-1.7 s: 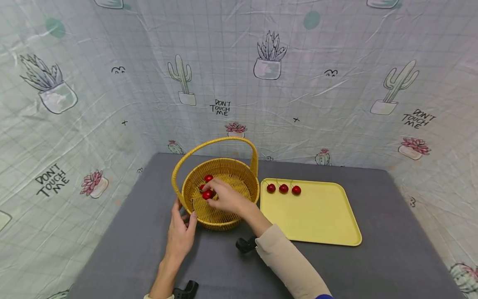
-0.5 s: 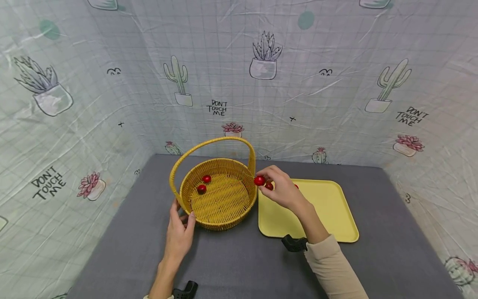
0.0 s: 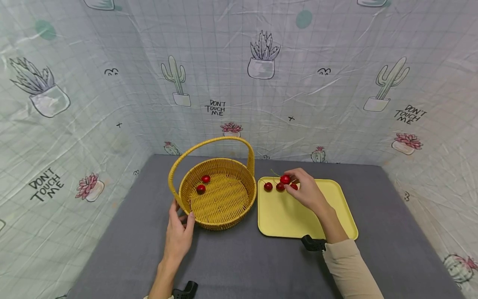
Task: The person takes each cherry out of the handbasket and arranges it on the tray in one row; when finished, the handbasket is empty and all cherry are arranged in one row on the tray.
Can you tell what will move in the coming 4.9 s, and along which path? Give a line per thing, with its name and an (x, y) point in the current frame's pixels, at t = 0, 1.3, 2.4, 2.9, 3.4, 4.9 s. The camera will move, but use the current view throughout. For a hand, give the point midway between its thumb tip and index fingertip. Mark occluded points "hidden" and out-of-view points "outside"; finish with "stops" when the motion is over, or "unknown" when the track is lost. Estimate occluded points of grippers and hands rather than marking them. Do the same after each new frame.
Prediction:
red cherry: (285, 179) (304, 187) hidden (302, 187) stops
right hand: (283, 182) (303, 187) (290, 170) (259, 168) (231, 173) (198, 189)

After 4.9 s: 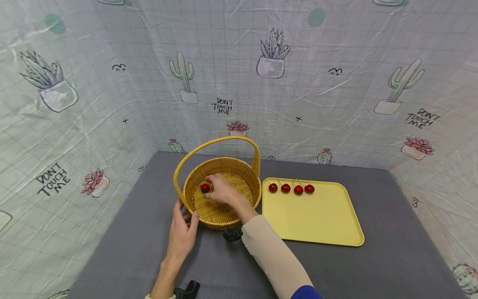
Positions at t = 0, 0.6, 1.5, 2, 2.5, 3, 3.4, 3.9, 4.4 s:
red cherry: (205, 189) (206, 193) (206, 193) (213, 188) (223, 183) (242, 184) (271, 184) (301, 184) (317, 188)
right hand: (202, 188) (201, 197) (200, 197) (207, 191) (218, 187) (238, 187) (267, 185) (297, 186) (315, 188)

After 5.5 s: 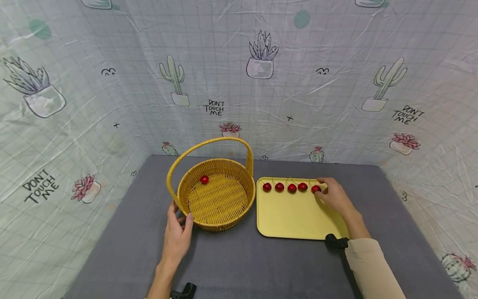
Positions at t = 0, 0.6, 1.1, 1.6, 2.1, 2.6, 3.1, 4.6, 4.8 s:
right hand: (315, 186) (298, 174) (263, 172) (227, 172) (213, 171) (203, 171) (199, 179) (203, 177) (204, 176)

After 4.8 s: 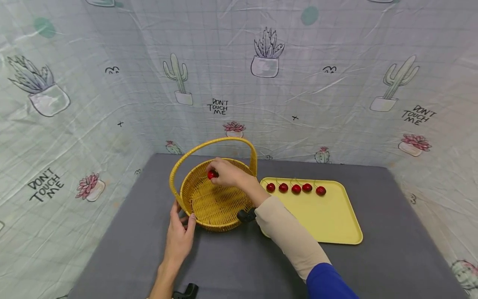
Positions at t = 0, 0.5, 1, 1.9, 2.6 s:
red cherry: (211, 175) (223, 177) (245, 180) (315, 181) (334, 189)
right hand: (207, 176) (219, 178) (242, 182) (311, 183) (331, 189)

